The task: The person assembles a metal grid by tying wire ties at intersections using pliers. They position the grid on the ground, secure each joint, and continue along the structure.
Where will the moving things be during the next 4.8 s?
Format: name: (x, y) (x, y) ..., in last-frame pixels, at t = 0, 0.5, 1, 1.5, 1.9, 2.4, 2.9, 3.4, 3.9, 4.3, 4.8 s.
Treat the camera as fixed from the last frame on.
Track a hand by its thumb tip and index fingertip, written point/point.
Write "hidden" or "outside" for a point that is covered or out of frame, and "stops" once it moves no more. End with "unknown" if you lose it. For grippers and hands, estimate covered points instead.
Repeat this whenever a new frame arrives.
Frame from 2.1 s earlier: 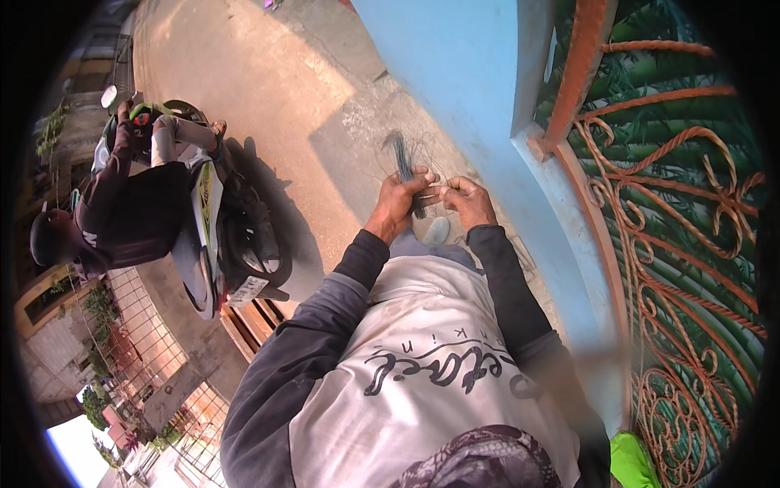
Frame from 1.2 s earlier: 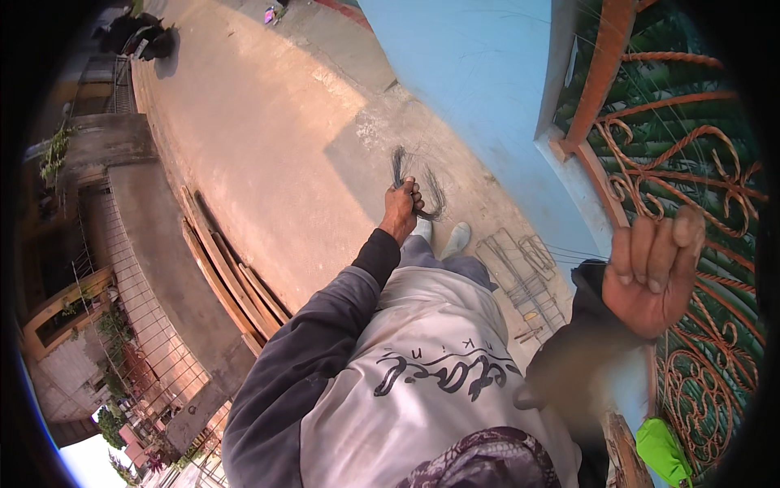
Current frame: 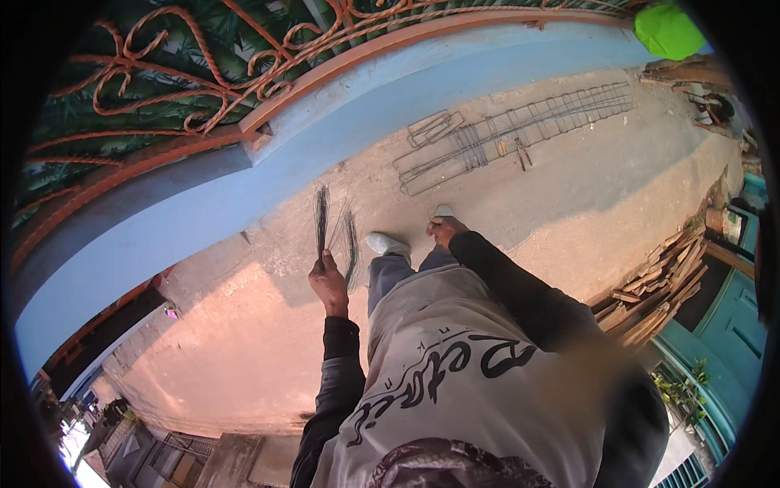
coil of dark tie wire: (334, 238) (270, 285) (292, 219) stops
length of thin tie wire: hidden hidden hidden (371, 217) (362, 202) (364, 204) (359, 219) (347, 203) (341, 219) (358, 205) (379, 219)
left hand: (325, 250)/(333, 265) (280, 288)/(294, 292) (372, 214)/(385, 223) (337, 186)/(343, 184) (302, 163)/(308, 157) (268, 197)/(277, 187) (237, 219)/(249, 205) (229, 220)/(241, 204) (242, 228)/(253, 216) (258, 228)/(274, 209) (265, 241)/(274, 229)
right hand: (427, 226)/(428, 232) (523, 208)/(521, 215) (463, 214)/(462, 224) (414, 250)/(417, 253) (440, 250)/(437, 253) (470, 224)/(462, 219) (478, 219)/(473, 223) (461, 201)/(466, 201) (464, 238)/(473, 238) (453, 203)/(453, 207) (477, 203)/(474, 213)

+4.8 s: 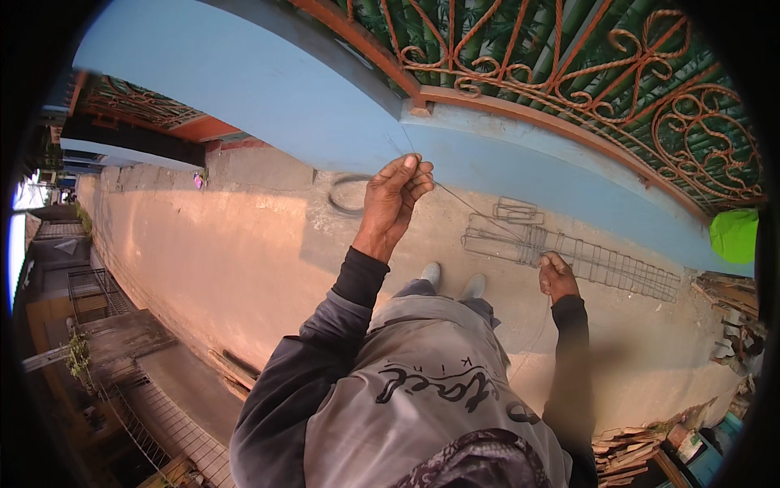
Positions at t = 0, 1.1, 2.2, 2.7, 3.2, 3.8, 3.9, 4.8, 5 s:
length of thin tie wire: (481, 215) (509, 251) (588, 310) (551, 328) (543, 315) (548, 307) (562, 304) (519, 290) (517, 284)
left hand: (410, 159)/(420, 158) (406, 151)/(416, 154) (562, 318)/(561, 313) (549, 257)/(549, 258) (531, 235)/(532, 237) (508, 231)/(513, 241) (520, 238)/(517, 246) (493, 227)/(487, 234) (506, 233)/(498, 239)
right hand: (540, 260)/(533, 266) (557, 307)/(553, 320) (579, 331)/(573, 323) (560, 385)/(553, 376) (563, 378)/(555, 372) (582, 355)/(574, 351) (592, 351)/(585, 347) (543, 321)/(531, 322) (533, 309)/(520, 314)

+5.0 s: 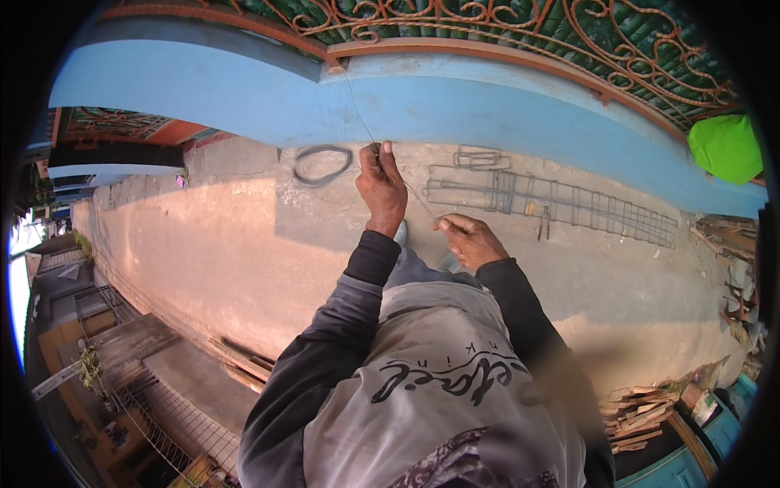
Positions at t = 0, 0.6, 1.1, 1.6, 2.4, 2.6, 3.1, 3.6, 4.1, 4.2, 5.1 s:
length of thin tie wire: (417, 198) (444, 178) (388, 206) (410, 178) (459, 210) (437, 231) (486, 264) (520, 271) (538, 245) (534, 240) (485, 264)
left hand: (387, 145)/(383, 154) (402, 142)/(397, 147) (350, 139)/(347, 144) (342, 134)/(342, 143) (391, 141)/(385, 149) (396, 134)/(389, 141) (420, 142)/(412, 156) (406, 156)/(399, 167) (422, 152)/(414, 155) (425, 151)/(417, 154) (368, 157)/(366, 163)
right hand: (444, 224)/(436, 234) (505, 199)/(496, 214) (446, 254)/(456, 264) (505, 201)/(496, 221) (538, 272)/(520, 281) (490, 321)/(491, 331) (558, 352)/(548, 361) (592, 354)/(584, 362) (602, 339)/(593, 341) (598, 332)/(589, 333) (575, 350)/(574, 352)

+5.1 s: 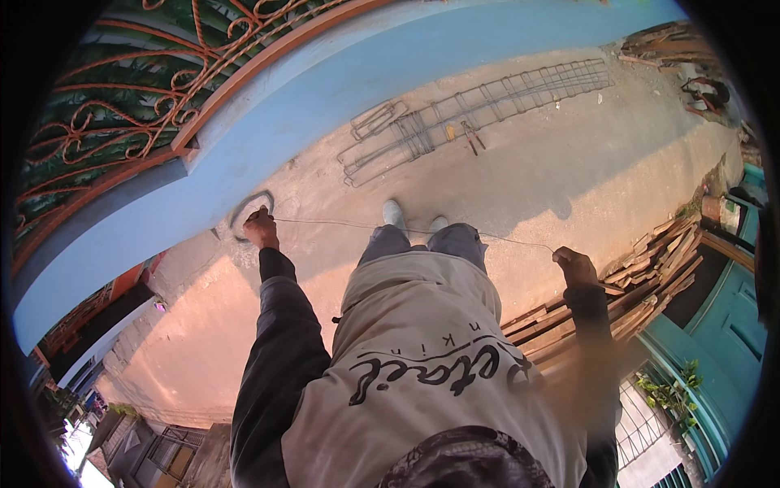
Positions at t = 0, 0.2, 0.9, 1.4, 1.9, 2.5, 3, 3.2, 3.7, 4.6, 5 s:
length of thin tie wire: (414, 232) (432, 209) (492, 189) (534, 164) (458, 176) (470, 152) (417, 155) (379, 162) (432, 147) (498, 134) (504, 156)
left hand: (265, 204)/(267, 209) (270, 206)/(274, 212) (346, 191)/(351, 197) (441, 194)/(441, 200) (375, 154)/(379, 159) (434, 171)/(440, 179) (361, 153)/(339, 155) (368, 147)/(354, 140) (433, 246)/(430, 256) (460, 108)/(464, 111) (474, 115)/(468, 118)
right hand: (556, 257)/(557, 259) (570, 230)/(568, 232) (587, 186)/(585, 180) (614, 129)/(606, 125) (531, 182)/(530, 180) (500, 121)/(498, 117) (509, 169)/(501, 177) (500, 247)/(507, 241) (518, 227)/(519, 232) (464, 131)/(463, 129) (486, 135)/(484, 135)

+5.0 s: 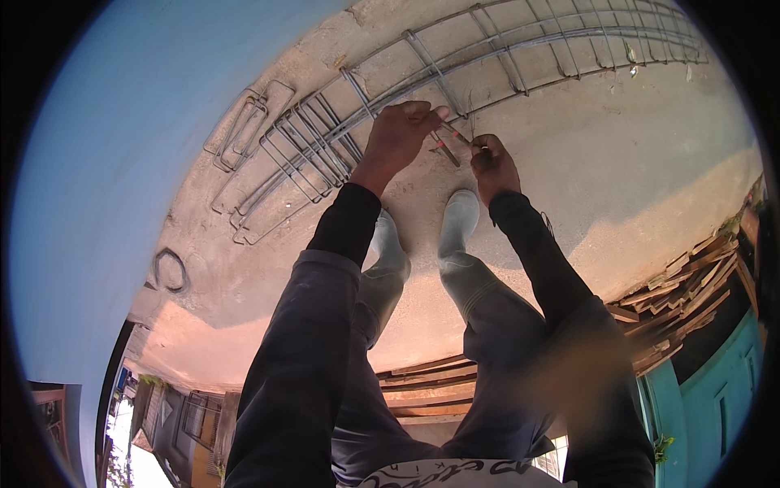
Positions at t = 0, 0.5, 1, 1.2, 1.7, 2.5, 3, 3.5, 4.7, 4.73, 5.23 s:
length of thin tie wire: (512, 210) (485, 168) (484, 160) (488, 162) (492, 163) (526, 120) (458, 94) (462, 98) (465, 91) (464, 91) (471, 86)
left hand: (440, 109)/(426, 106) (416, 32)/(397, 43) (415, 32)/(404, 32) (419, 32)/(408, 31) (414, 32)/(408, 33) (409, 31)/(404, 33) (416, 28)/(412, 31) (415, 28)/(408, 26) (397, 39)/(404, 38) stops
right hand: (473, 146)/(469, 142) (460, 112)/(463, 110) (458, 112)/(459, 112) (459, 112)/(461, 111) (460, 111)/(462, 110) (476, 62)/(471, 67) (425, 37)/(419, 39) (405, 39)/(417, 42) (407, 38)/(417, 37) (407, 36)/(418, 36) (405, 40)/(414, 42)

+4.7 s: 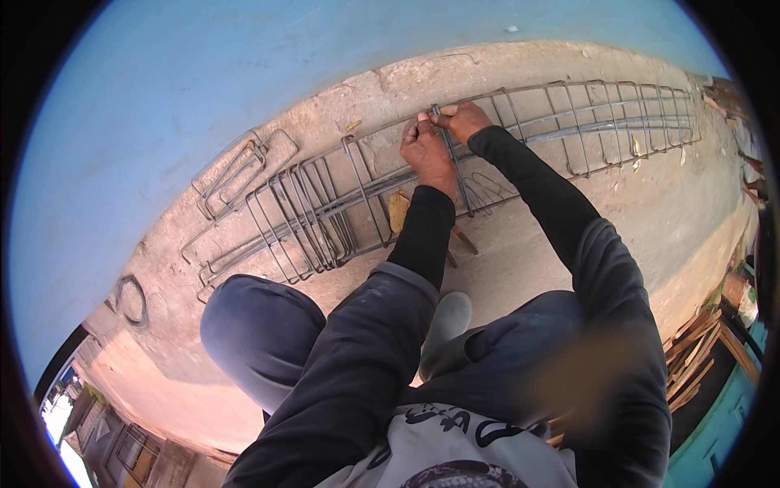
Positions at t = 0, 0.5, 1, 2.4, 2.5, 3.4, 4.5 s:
length of thin tie wire: (478, 183) (485, 179) (466, 183) (507, 138) (504, 125) (469, 101) (497, 106)
left hand: (421, 115)/(428, 114) (422, 117)/(430, 116) (419, 128)/(419, 127) (437, 111)/(434, 110) (437, 111)/(434, 109) (441, 105)/(437, 109) (449, 115)/(430, 103)
right hand: (430, 114)/(439, 116) (428, 117)/(435, 122) (424, 124)/(432, 126) (466, 110)/(471, 108) (469, 91)/(474, 92) (480, 104)/(478, 101) (468, 203)/(469, 177)

